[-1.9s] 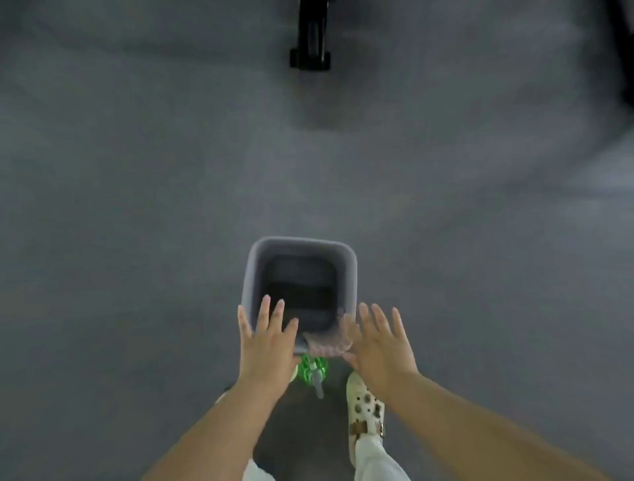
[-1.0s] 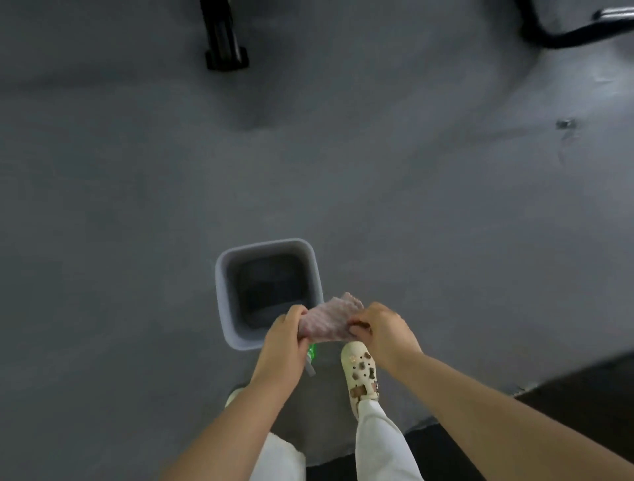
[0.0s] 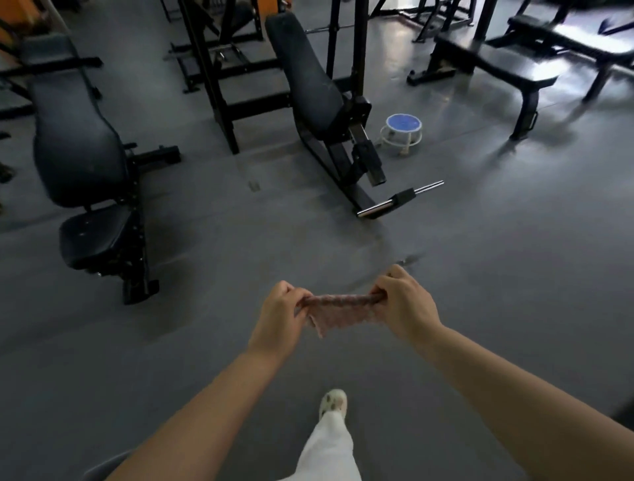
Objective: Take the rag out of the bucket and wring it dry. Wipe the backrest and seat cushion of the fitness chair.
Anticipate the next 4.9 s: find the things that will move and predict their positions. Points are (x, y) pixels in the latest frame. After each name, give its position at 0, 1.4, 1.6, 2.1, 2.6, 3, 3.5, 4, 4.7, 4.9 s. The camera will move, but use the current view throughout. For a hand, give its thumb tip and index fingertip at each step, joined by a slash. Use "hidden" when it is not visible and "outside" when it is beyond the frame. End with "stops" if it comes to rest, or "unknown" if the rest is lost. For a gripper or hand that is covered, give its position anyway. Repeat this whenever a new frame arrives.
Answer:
pink rag: (343, 310) (451, 55) (445, 47) (420, 41) (386, 41) (354, 26) (326, 37) (315, 56) (327, 71) (332, 79)
left hand: (305, 308)/(309, 299) (437, 58)/(436, 58) (432, 50)/(431, 51) (413, 46)/(414, 47) (380, 45)/(381, 44) (350, 30)/(344, 28) (327, 43)/(319, 41) (319, 63)/(312, 69) (330, 75)/(323, 74) (340, 92)/(333, 89)
right hand: (374, 303)/(373, 298) (461, 50)/(460, 49) (452, 42)/(452, 40) (421, 35)/(417, 38) (386, 37)/(383, 40) (355, 25)/(356, 25) (325, 34)/(324, 37) (314, 54)/(310, 56) (327, 72)/(320, 72) (333, 81)/(326, 83)

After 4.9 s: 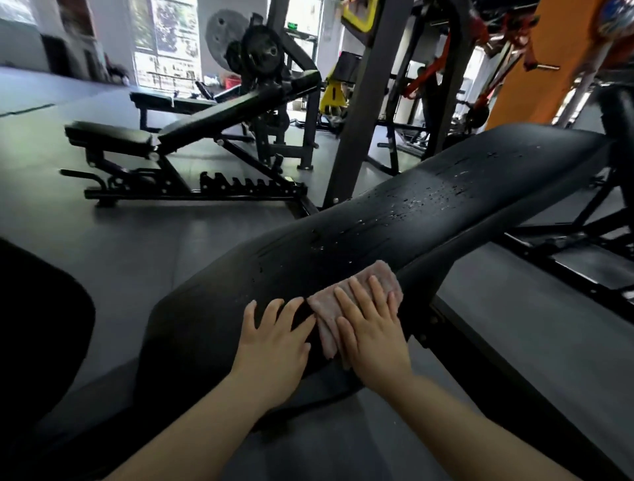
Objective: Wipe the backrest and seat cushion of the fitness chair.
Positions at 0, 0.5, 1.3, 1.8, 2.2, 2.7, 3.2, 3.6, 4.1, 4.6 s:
pink rag: (354, 305) (312, 334) (228, 366) (171, 367) (159, 367) (165, 344) (164, 362) (168, 370) (167, 375) (203, 382)
left hand: (309, 360)/(314, 320) (209, 404)/(196, 347) (157, 460)/(144, 392) (127, 431)/(109, 397) (161, 368)/(150, 362) (148, 334)/(147, 340) (147, 359)/(142, 341) (157, 358)/(148, 344) (152, 369)/(149, 356) (230, 405)/(232, 360)
right hand: (341, 310)/(340, 291) (295, 367)/(295, 339) (221, 408)/(179, 367) (147, 430)/(104, 387) (216, 377)/(220, 366) (218, 372)/(228, 368) (216, 372)/(229, 366) (216, 375)/(227, 368) (216, 374)/(224, 367) (271, 369)/(271, 349)

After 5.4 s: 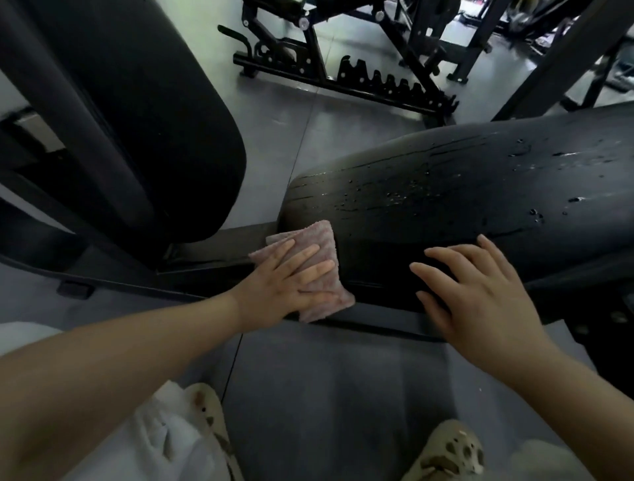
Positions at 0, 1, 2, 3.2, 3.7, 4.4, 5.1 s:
pink rag: (305, 270) (555, 248) outside outside outside outside outside
left hand: (298, 292)/(333, 289) (593, 302)/outside outside outside outside outside outside
right hand: (424, 287)/(421, 265) outside outside outside outside outside outside

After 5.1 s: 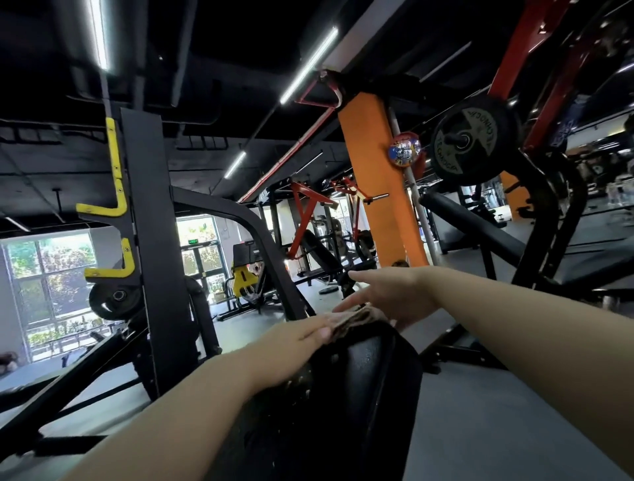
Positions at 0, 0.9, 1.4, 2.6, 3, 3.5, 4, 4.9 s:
pink rag: (353, 319) (406, 334) (409, 361) (367, 469) (393, 390) outside outside outside
left hand: (333, 327)/(350, 313) (389, 324)/(407, 304) (432, 392)/(437, 339) outside outside unknown
right hand: (345, 273)/(333, 314) (403, 302)/(376, 334) (465, 357)/(419, 353) (384, 456)/(417, 410) (408, 385)/(425, 350) outside outside outside

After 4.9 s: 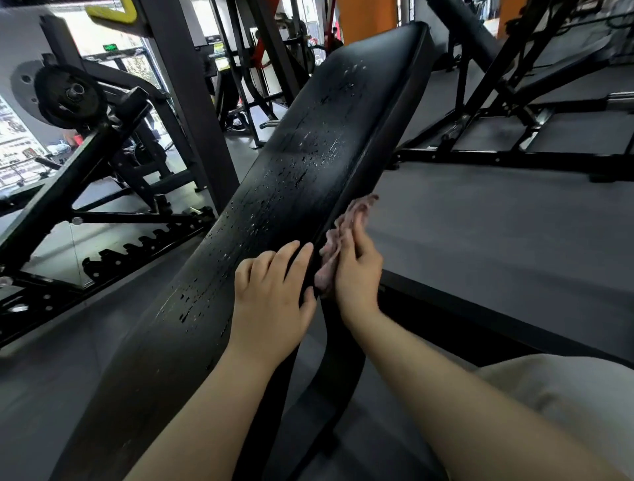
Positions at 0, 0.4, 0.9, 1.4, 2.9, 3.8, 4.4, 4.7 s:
pink rag: (342, 241) (343, 234) (319, 287) (299, 365) (278, 400) outside outside outside
left hand: (304, 287)/(301, 245) (297, 278)/(299, 245) (256, 329)/(264, 291) (240, 463)/(228, 408) outside/(207, 459) outside outside outside
right hand: (343, 233)/(346, 212) (343, 219)/(359, 199) (318, 283)/(327, 255) (303, 354)/(307, 320) (313, 401)/(279, 418) outside outside outside

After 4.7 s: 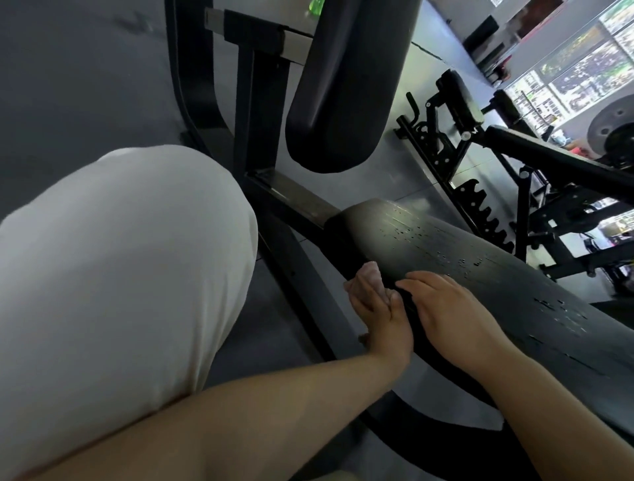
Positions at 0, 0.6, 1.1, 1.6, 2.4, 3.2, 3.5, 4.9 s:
pink rag: (368, 286) (329, 248) (323, 264) (320, 256) (337, 241) (350, 219) (351, 219) (333, 227)
left hand: (389, 290)/(368, 262) (342, 250)/(313, 232) (371, 286)/(315, 242) (343, 282)/(316, 246) (349, 239)/(323, 227) (353, 214)/(355, 200) (355, 220)/(357, 203) (342, 223)/(352, 223)
right hand: (414, 297)/(395, 279) (389, 270)/(374, 257) (347, 261)/(348, 260) (339, 252)/(349, 252) (370, 241)/(372, 219) (359, 243)/(357, 249) (360, 244)/(355, 249) (360, 233)/(354, 233)

